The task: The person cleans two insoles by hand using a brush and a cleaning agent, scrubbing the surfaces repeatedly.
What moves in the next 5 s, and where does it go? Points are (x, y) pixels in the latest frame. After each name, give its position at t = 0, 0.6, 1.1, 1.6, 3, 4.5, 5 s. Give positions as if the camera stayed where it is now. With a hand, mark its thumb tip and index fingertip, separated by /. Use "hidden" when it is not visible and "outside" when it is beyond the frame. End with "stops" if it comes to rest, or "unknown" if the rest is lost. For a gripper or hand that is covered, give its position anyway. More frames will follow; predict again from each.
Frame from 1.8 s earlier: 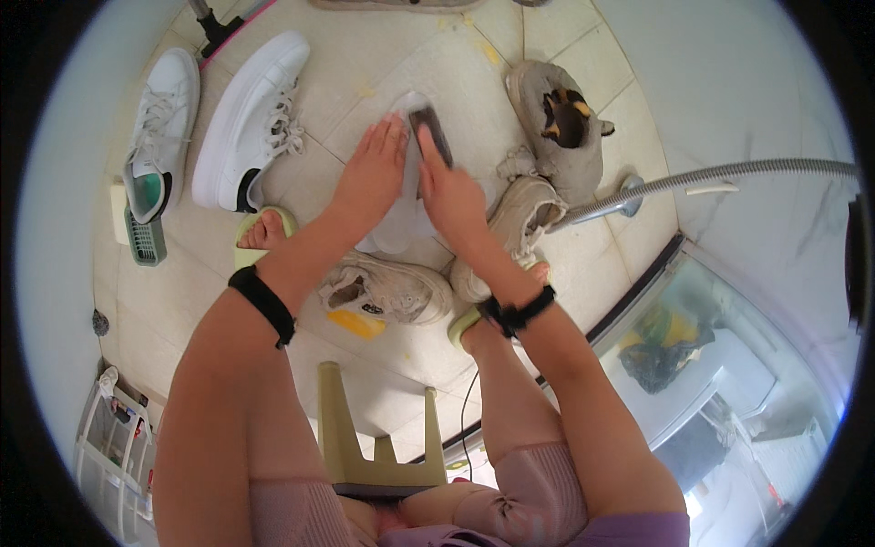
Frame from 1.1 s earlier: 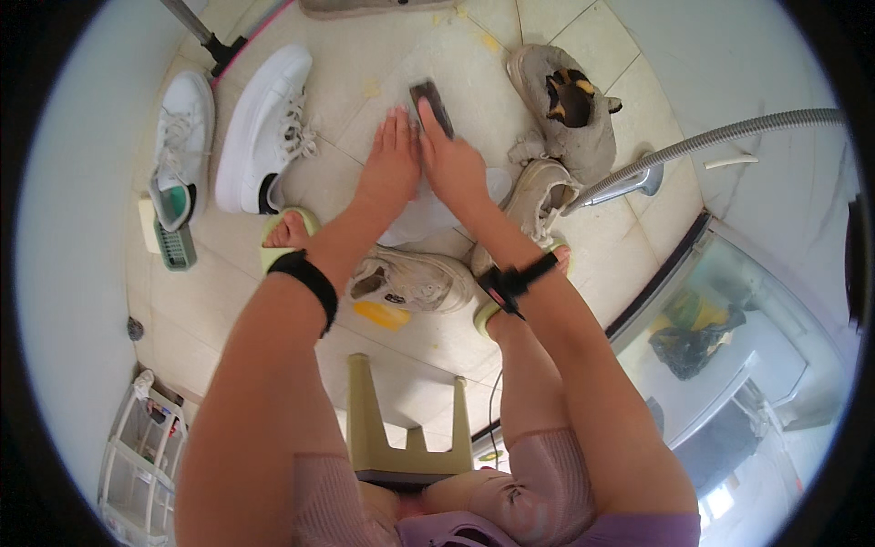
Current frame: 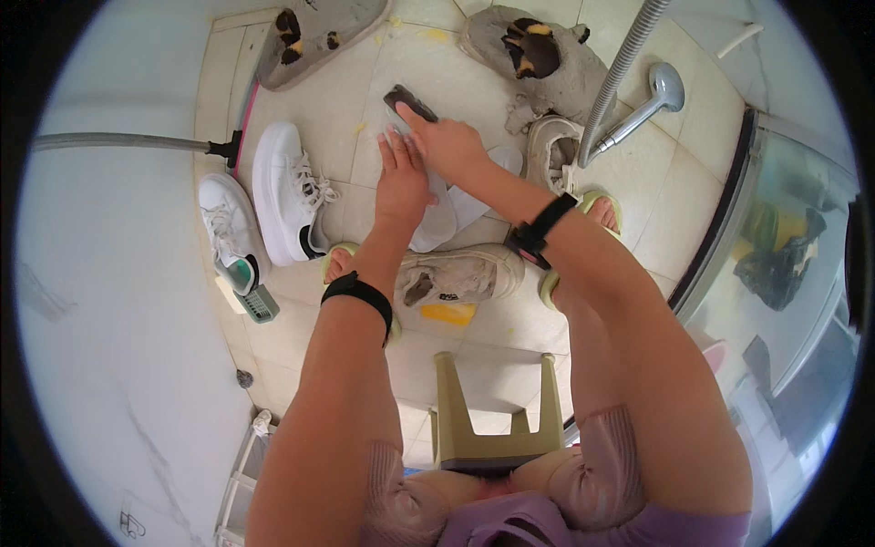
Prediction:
dark scrub brush with green bristles: (416, 109) (419, 113) (433, 128) (433, 132) (404, 107) (427, 147) (429, 152)
white insole: (431, 178) (427, 178) (433, 186) (425, 177) (426, 164) (411, 126) (420, 132)
left hand: (432, 201)/(409, 140) (429, 204)/(406, 142) (430, 199)/(414, 137) (427, 202)/(405, 142) (433, 209)/(424, 176) (409, 190)/(413, 165) (410, 211)/(412, 182)
right hand: (420, 140)/(405, 110) (435, 155)/(416, 119) (430, 140)/(410, 105) (451, 180)/(431, 145) (420, 148)/(396, 122) (442, 149)/(422, 113) (451, 189)/(424, 164)

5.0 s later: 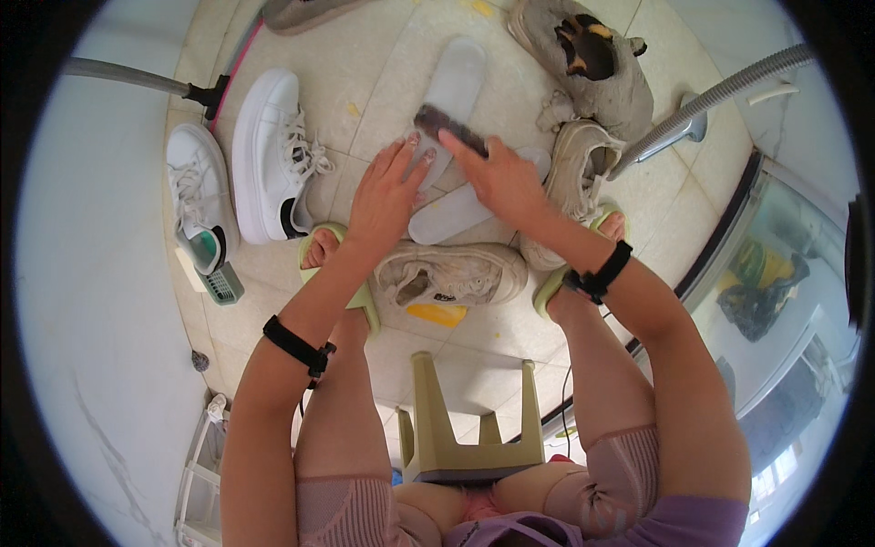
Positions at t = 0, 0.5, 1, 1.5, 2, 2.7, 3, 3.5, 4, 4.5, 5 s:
dark scrub brush with green bristles: (453, 133) (460, 66) (457, 77) (435, 78) (443, 84) (427, 52) (419, 51) (437, 59) (447, 76) (464, 155) (454, 194)
white insole: (446, 109) (444, 103) (463, 118) (459, 95) (465, 103) (470, 81) (467, 81) (471, 86) (471, 85) (457, 96) (456, 103)
left hand: (418, 195)/(427, 163) (425, 169)/(437, 146) (442, 153)/(451, 120) (445, 146)/(448, 113) (455, 141)/(458, 106) (468, 129)/(466, 104) (465, 132)/(464, 107) (465, 127)/(468, 99) (465, 153)/(463, 96) (433, 144)/(414, 123) (442, 150)/(427, 139)
right hand: (469, 178)/(445, 146) (473, 139)/(454, 99) (471, 79)/(469, 41) (473, 125)/(463, 88) (466, 89)/(463, 51) (468, 67)/(464, 24) (477, 87)/(473, 45) (475, 75)/(473, 31) (480, 84)/(481, 41) (505, 163)/(509, 119) (446, 209)/(434, 199)

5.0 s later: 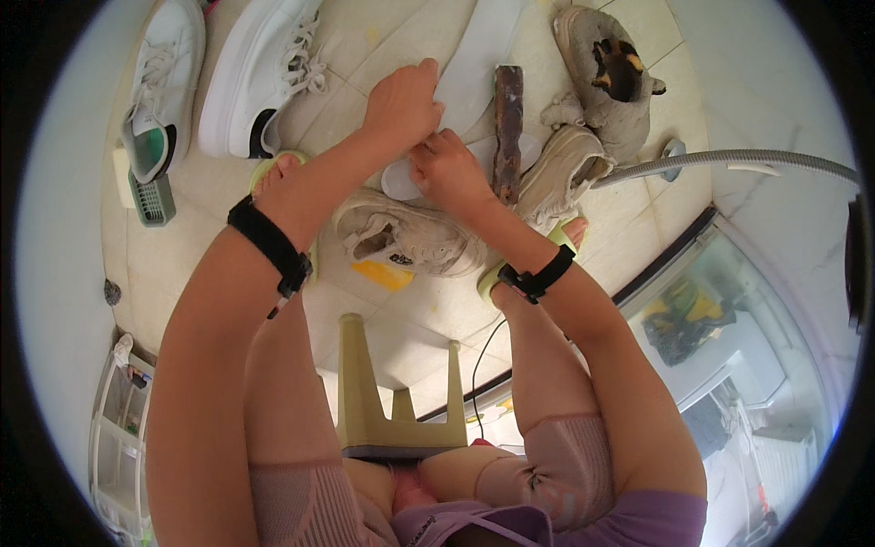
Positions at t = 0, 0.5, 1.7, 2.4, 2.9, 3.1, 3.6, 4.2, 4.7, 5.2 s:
dark scrub brush with green bristles: (509, 133) (509, 133) (535, 115) (495, 54) (510, 41) (515, 4) (513, 52) (531, 13) outside (501, 39)
white insole: (474, 63) (478, 52) (478, 52) (468, 62) (474, 57) (476, 57) (478, 57) (483, 55) (492, 51) (457, 66)
left hand: (438, 103)/(426, 87) (424, 91)/(421, 77) (470, 55)/(463, 27) (434, 121)/(453, 89) (439, 117)/(456, 88) (442, 117)/(461, 88) (445, 120)/(461, 91) (444, 119)/(462, 89) (457, 105)/(476, 71) (434, 103)/(443, 71)
right hand: (420, 164)/(412, 150) (465, 85)/(460, 74) (510, 111)/(529, 77) (463, 92)/(478, 57) (483, 85)/(494, 49) (488, 36)/(503, 4) (486, 89)/(498, 54) (494, 51)/(506, 19) (508, 20)/outside (467, 77)/(484, 45)

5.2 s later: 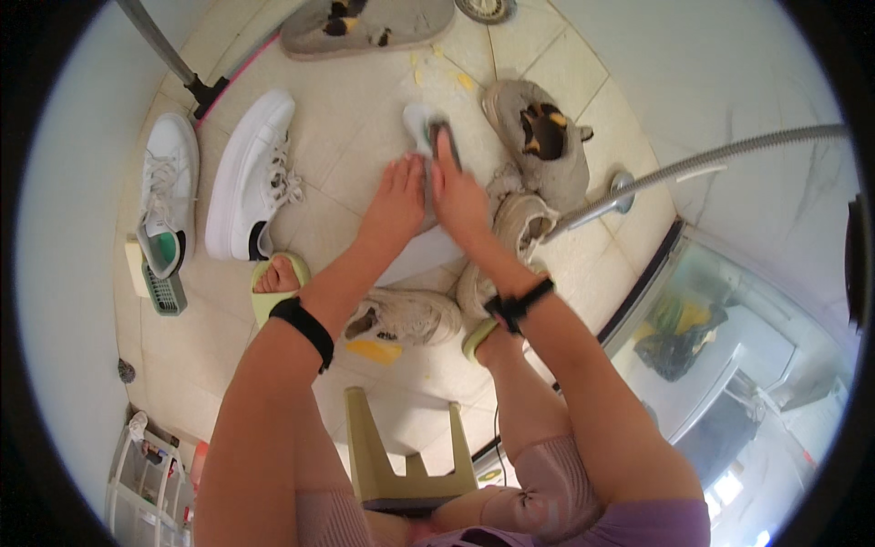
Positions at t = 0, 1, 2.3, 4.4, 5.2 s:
dark scrub brush with green bristles: (446, 148) (470, 80) (457, 141) (450, 126) (452, 119)
white insole: (425, 161) (450, 134) (446, 130) stops
left hand: (411, 195)/(415, 166) (430, 187)/(441, 154) (427, 194)/(435, 161) (430, 187)/(439, 156) (432, 187)/(440, 157)
right hand: (435, 169)/(446, 136) (459, 108)/(462, 75) (449, 161)/(449, 131) (445, 134)/(446, 106) (442, 132)/(442, 103)

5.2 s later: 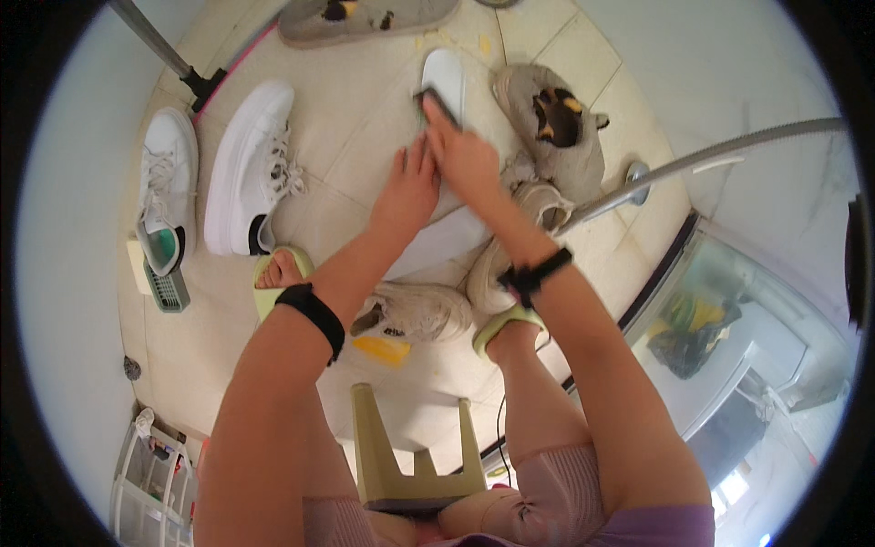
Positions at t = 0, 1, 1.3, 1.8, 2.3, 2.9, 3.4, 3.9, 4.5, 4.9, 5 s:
dark scrub brush with green bristles: (440, 112) (471, 91) (449, 184) (447, 130) (435, 189) (443, 136) (444, 122) (438, 110) (440, 96) (415, 143) (437, 104)
white insole: (436, 120) (436, 128) (427, 143) (428, 142) (421, 162) (418, 159) (427, 162) (425, 163) (427, 154) (428, 166) (427, 156)
left hand: (424, 182)/(431, 151) (417, 192)/(428, 158) (418, 212)/(426, 175) (417, 182)/(421, 111) (398, 191)/(419, 132) (392, 195)/(411, 141) (403, 180)/(417, 142) (404, 177)/(416, 141) (414, 196)/(422, 169) (404, 208)/(412, 180) (408, 201)/(418, 173)
right hand: (431, 126)/(430, 96) (459, 108)/(464, 80) (442, 203)/(448, 164) (431, 152)/(436, 116) (424, 205)/(425, 171) (425, 158)/(430, 135) (432, 124)/(440, 103) (427, 114)/(431, 92) (430, 118)/(426, 95) (410, 166)/(394, 145) (424, 139)/(411, 117)

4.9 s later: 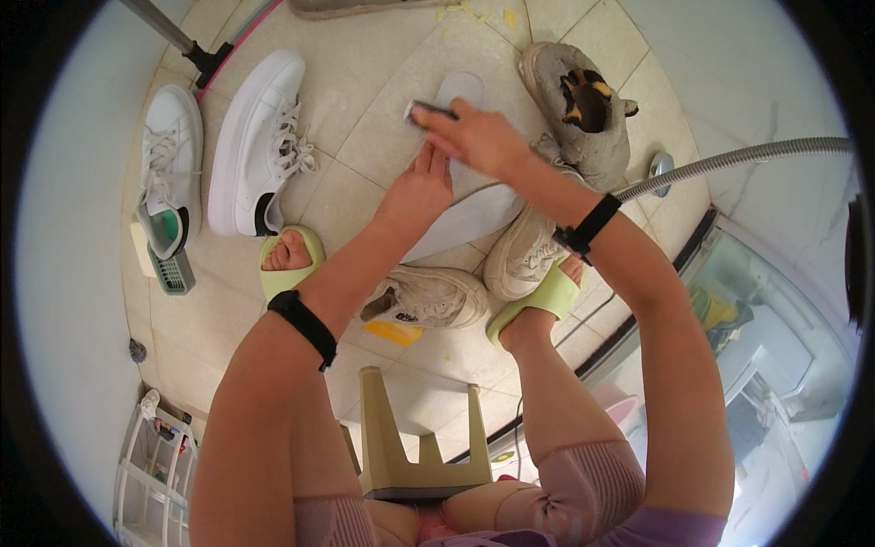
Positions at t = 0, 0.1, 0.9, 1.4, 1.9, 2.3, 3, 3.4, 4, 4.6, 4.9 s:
dark scrub brush with green bristles: (437, 116) (463, 75) (467, 103) (470, 124) (475, 131) (509, 94) (469, 90) (436, 114) (452, 102) (494, 79) (465, 87)
white insole: (450, 141) (450, 130) (457, 138) (452, 135) (454, 134) (465, 122) (450, 131) (444, 140) (449, 135) (465, 127) (458, 134)
left hand: (422, 185)/(432, 155) (427, 177)/(439, 148) (431, 175)/(445, 146) (433, 172)/(442, 146) (435, 171)/(445, 143) (434, 169)/(445, 143) (432, 185)/(437, 163) stops
right hand: (431, 140)/(415, 117) (448, 112)/(434, 88) (463, 112)/(455, 83) (470, 128)/(463, 101) (475, 125)/(471, 97) (478, 124)/(474, 98) (457, 114)/(448, 92) (448, 124)/(436, 101) (456, 121)/(439, 97) (474, 94)/(467, 66) (461, 100)/(455, 74)

